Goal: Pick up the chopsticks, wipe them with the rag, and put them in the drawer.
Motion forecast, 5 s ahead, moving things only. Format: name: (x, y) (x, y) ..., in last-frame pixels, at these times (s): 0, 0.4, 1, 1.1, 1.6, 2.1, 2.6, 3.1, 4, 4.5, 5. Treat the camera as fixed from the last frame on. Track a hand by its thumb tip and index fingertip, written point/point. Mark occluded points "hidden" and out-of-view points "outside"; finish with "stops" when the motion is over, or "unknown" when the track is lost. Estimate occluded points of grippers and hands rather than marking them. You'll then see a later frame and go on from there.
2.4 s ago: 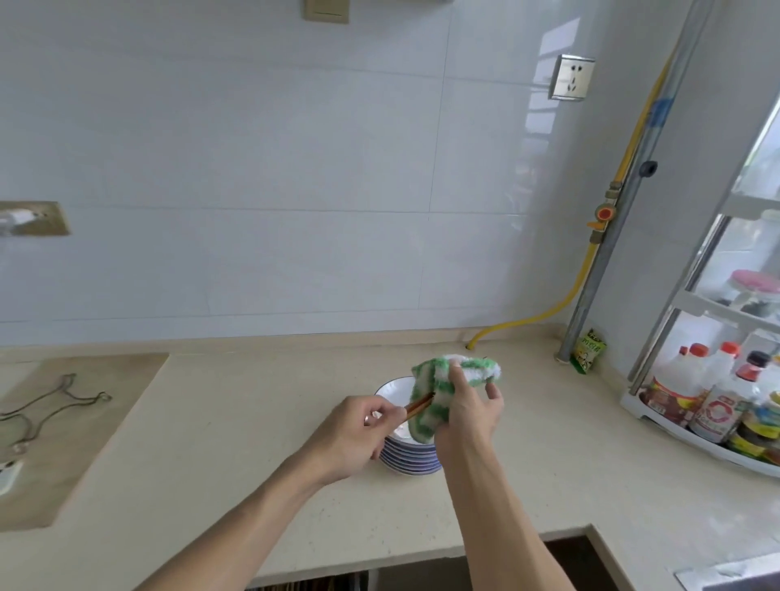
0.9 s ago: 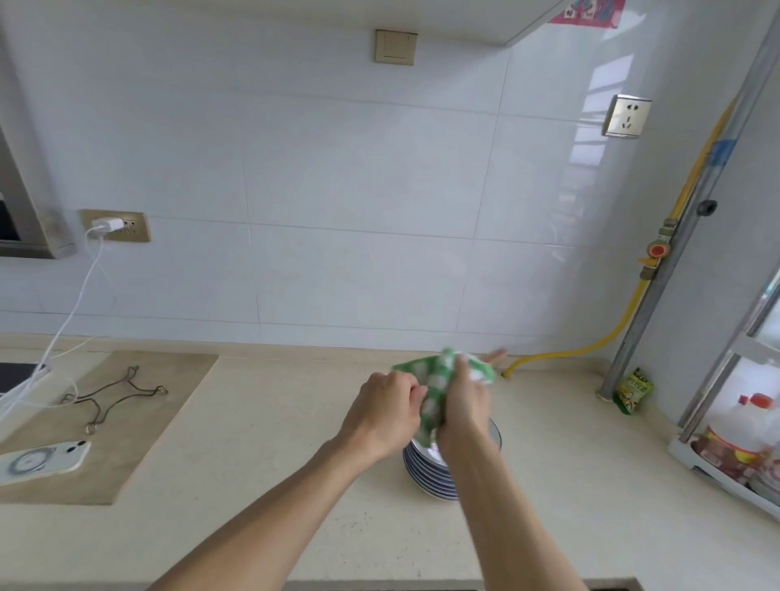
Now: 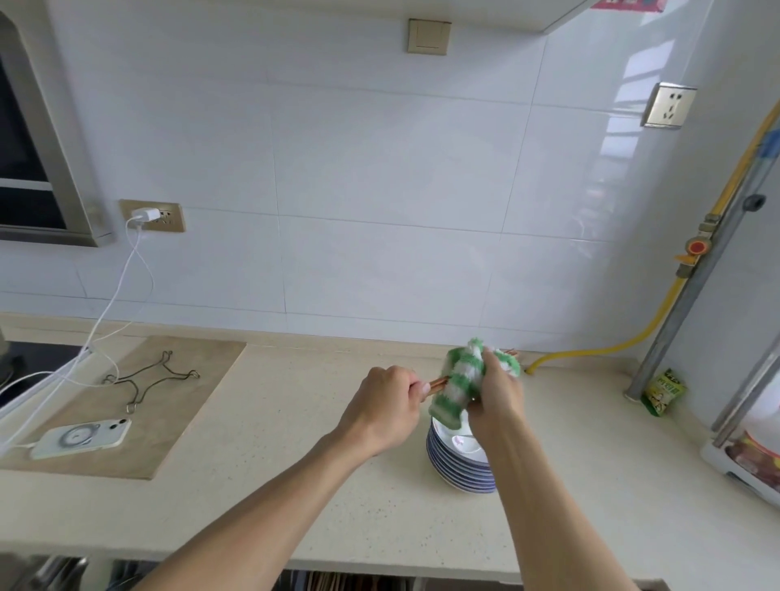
green and white striped rag: (463, 381) (437, 434) (439, 439) (434, 437) (407, 428) (376, 415) (414, 427) (391, 547) outside outside outside
bunch of wooden chopsticks: (448, 379) (432, 407) (407, 418) (403, 418) (391, 382) (404, 382) (351, 470) (432, 514) outside outside hidden
left hand: (421, 380)/(408, 411) (396, 357)/(389, 369) (394, 403)/(371, 403) (382, 404)/(363, 405) (353, 390)/(346, 415) (352, 407)/(342, 445) (324, 463)/(311, 504) (375, 546)/outside outside outside outside/(406, 552)
right hand: (480, 347)/(469, 355) (415, 397)/(428, 416) (423, 434)/(451, 438) (421, 433)/(446, 441) (424, 395)/(402, 413) (387, 381)/(382, 392) (431, 399)/(425, 408) (398, 517)/(381, 536) outside outside (442, 575)/(457, 587)

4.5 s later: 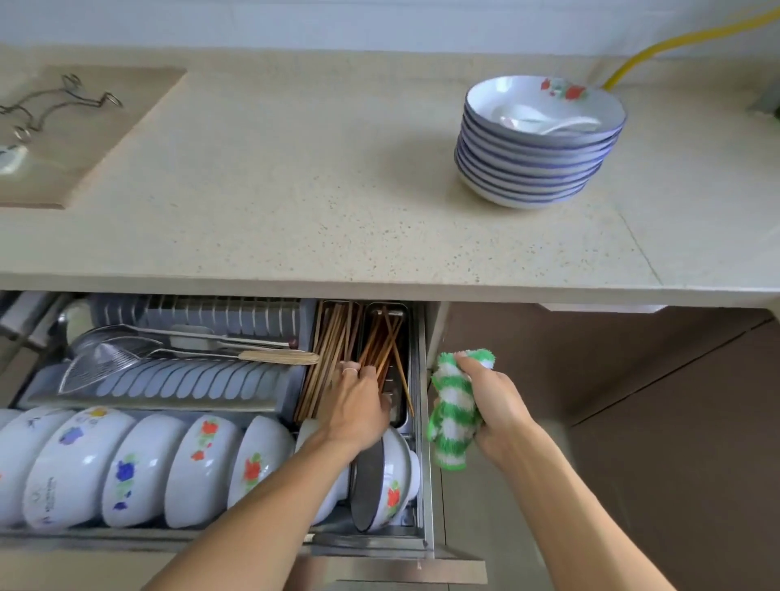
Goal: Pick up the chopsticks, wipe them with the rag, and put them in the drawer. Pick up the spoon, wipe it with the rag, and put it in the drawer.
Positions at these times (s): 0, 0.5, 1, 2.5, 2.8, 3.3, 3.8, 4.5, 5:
green and white striped rag: (453, 408) (540, 306) (700, 140) outside outside outside outside outside outside
white ceramic spoon: (555, 126) (555, 126) (555, 126) outside outside outside outside outside outside
left hand: (387, 394)/(373, 375) (434, 290)/(428, 245) (569, 100)/(557, 94) outside outside outside outside outside outside
right hand: (451, 358)/(439, 373) (494, 245)/(514, 273) (677, 83)/(681, 110) outside outside outside outside outside outside

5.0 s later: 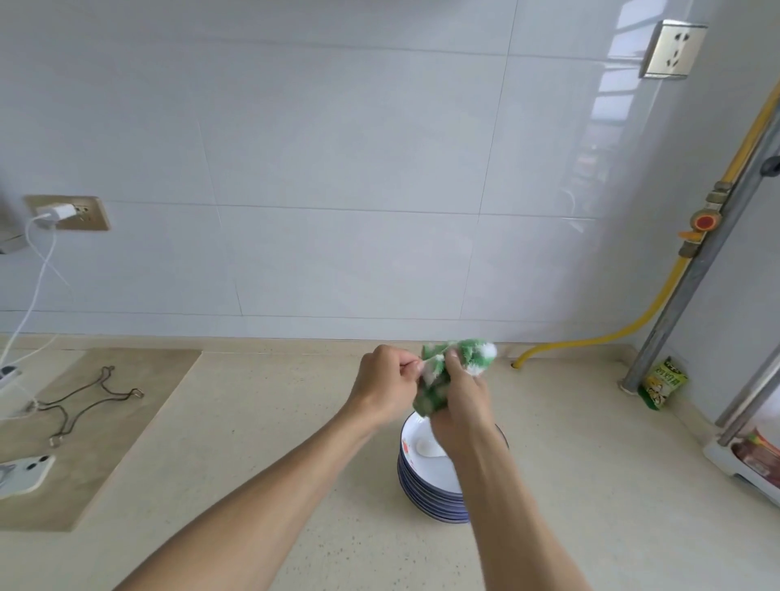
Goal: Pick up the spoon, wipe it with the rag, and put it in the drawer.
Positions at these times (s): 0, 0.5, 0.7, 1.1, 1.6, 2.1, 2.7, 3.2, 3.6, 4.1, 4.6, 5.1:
green and white striped rag: (441, 373) (429, 358) (437, 365) (416, 395) (401, 393) (375, 394) (349, 413) (322, 422) (294, 424) (322, 404) (327, 468) (199, 520)
white ceramic spoon: (428, 363) (448, 324) (428, 348) (413, 456) (379, 355) (355, 348) (321, 364) (300, 357) (310, 491) (296, 476) (282, 459) (148, 513)
left hand: (412, 362)/(402, 389) (401, 358)/(395, 383) (404, 365)/(390, 394) (398, 351)/(379, 376) (376, 338)/(378, 357) (355, 341)/(343, 371) (304, 330)/(303, 354) (295, 348)/(284, 377) (256, 390)/(259, 409) (280, 428)/(280, 452) (264, 471)/(255, 497) (118, 513)/(109, 536)
right hand: (441, 351)/(428, 354) (426, 338)/(415, 346) (436, 337)/(426, 353) (398, 388)/(415, 402) (388, 378)/(384, 388) (362, 389)/(373, 409) (335, 407)/(347, 424) (308, 404)/(319, 422) (300, 414)/(287, 413) (332, 377)/(321, 415) (339, 433)/(337, 460) (212, 518)/(198, 530)

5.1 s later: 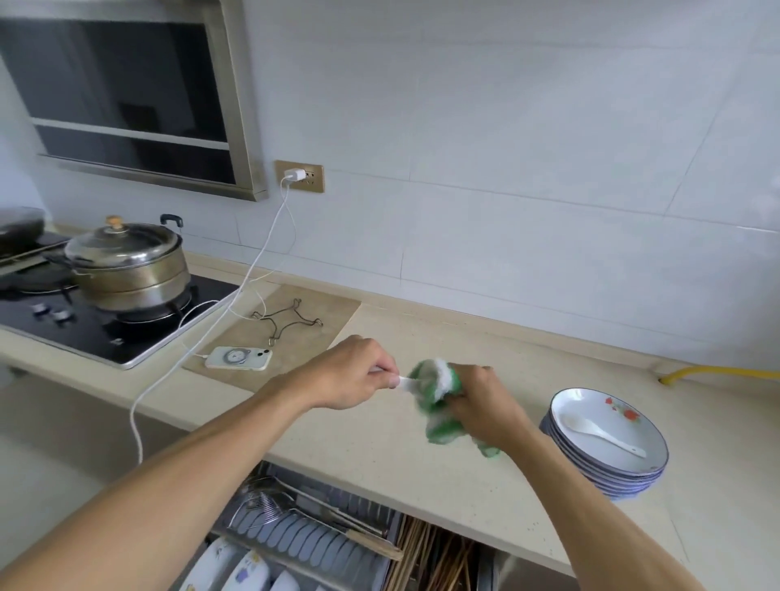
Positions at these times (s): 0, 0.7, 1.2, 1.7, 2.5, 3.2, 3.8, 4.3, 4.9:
green and white striped rag: (440, 400) (270, 395) (189, 456) (220, 508) (248, 506) (253, 503) (494, 504) (704, 527) (710, 497)
white ceramic spoon: (408, 384) (241, 386) (199, 425) (164, 458) (229, 473) (226, 480) (226, 480) hidden hidden
white ceramic spoon: (600, 434) (600, 434) (600, 434) (600, 434) (600, 434) (600, 434) (600, 434) (600, 434) (625, 449)
left hand: (396, 376)/(387, 390) (227, 380)/(204, 399) (171, 433)/(150, 452) (141, 464)/(116, 487) (215, 488)/(211, 493) (262, 466)/(261, 471) (512, 470)/(500, 470) (646, 459)/(638, 467) (606, 423)/(612, 430)
right hand: (447, 402)/(441, 405) (284, 398)/(265, 396) (219, 451)/(203, 445) (234, 492)/(228, 501) (242, 488)/(263, 474) (243, 493)/(272, 475) (502, 510)/(504, 492) (713, 524)/(718, 524) (713, 493)/(724, 494)

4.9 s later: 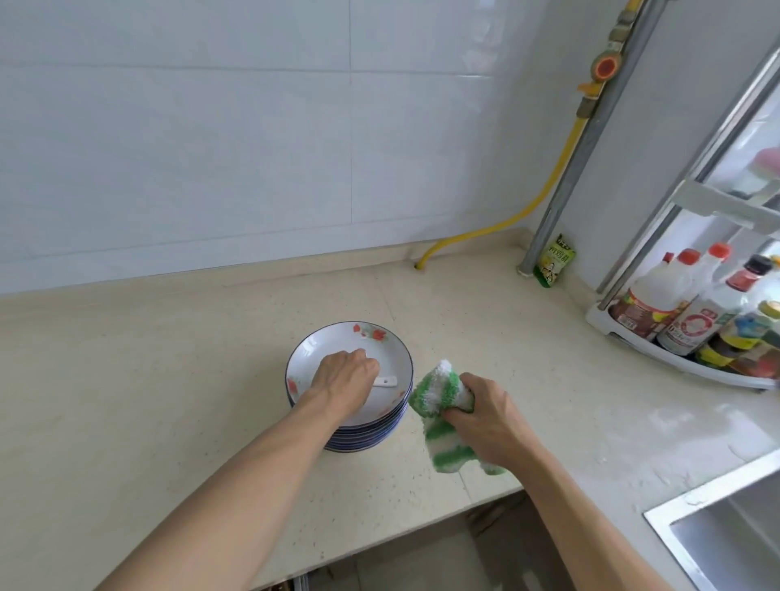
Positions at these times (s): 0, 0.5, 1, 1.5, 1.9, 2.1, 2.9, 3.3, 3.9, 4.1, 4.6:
green and white striped rag: (445, 417) (443, 390) (396, 348) (383, 320) (373, 304) (366, 346) (355, 330) (379, 277) (347, 246) (373, 261) (337, 244)
white ceramic spoon: (379, 381) (343, 357) (378, 325) (354, 321) (340, 316) (338, 312) (330, 293) (357, 255) (366, 199) (333, 254) (358, 186)
left hand: (349, 367)/(361, 367) (331, 350)/(345, 352) (376, 325)/(397, 322) (361, 325)/(343, 354) (323, 316)/(307, 343) (320, 313)/(300, 337) (327, 285)/(307, 311) (324, 258)/(311, 301) (315, 236)/(293, 288) (303, 260)/(286, 306) (301, 238)/(279, 286)
right hand: (448, 408)/(455, 409) (447, 358)/(444, 371) (395, 313)/(378, 323) (382, 304)/(391, 297) (397, 309)/(383, 303) (380, 333)/(322, 313) (377, 304)/(358, 302) (407, 273)/(392, 256) (348, 238)/(340, 226) (376, 243)/(360, 215) (342, 216)/(326, 212)

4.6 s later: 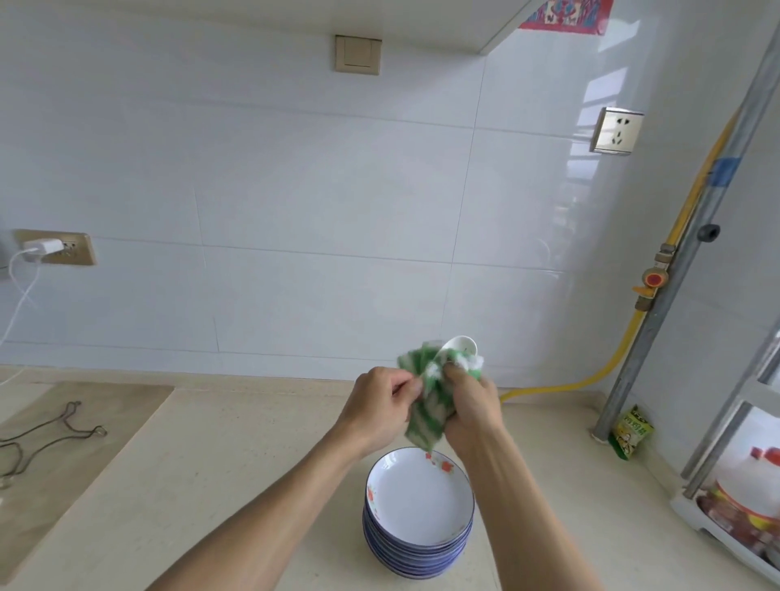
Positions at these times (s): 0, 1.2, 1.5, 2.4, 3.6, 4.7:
green and white striped rag: (433, 388) (427, 437) (420, 446) (424, 405) (400, 467) outside
white ceramic spoon: (450, 351) (413, 373) (397, 376) (443, 351) hidden outside
left hand: (413, 381)/(396, 409) (413, 345)/(414, 367) (383, 341)/(392, 358) (396, 366)/(399, 376) (371, 455)/(359, 478) outside
right hand: (439, 371)/(429, 367) (429, 414)/(435, 434) (434, 439)/(427, 450) (437, 375)/(421, 376) (417, 484)/(391, 466) outside

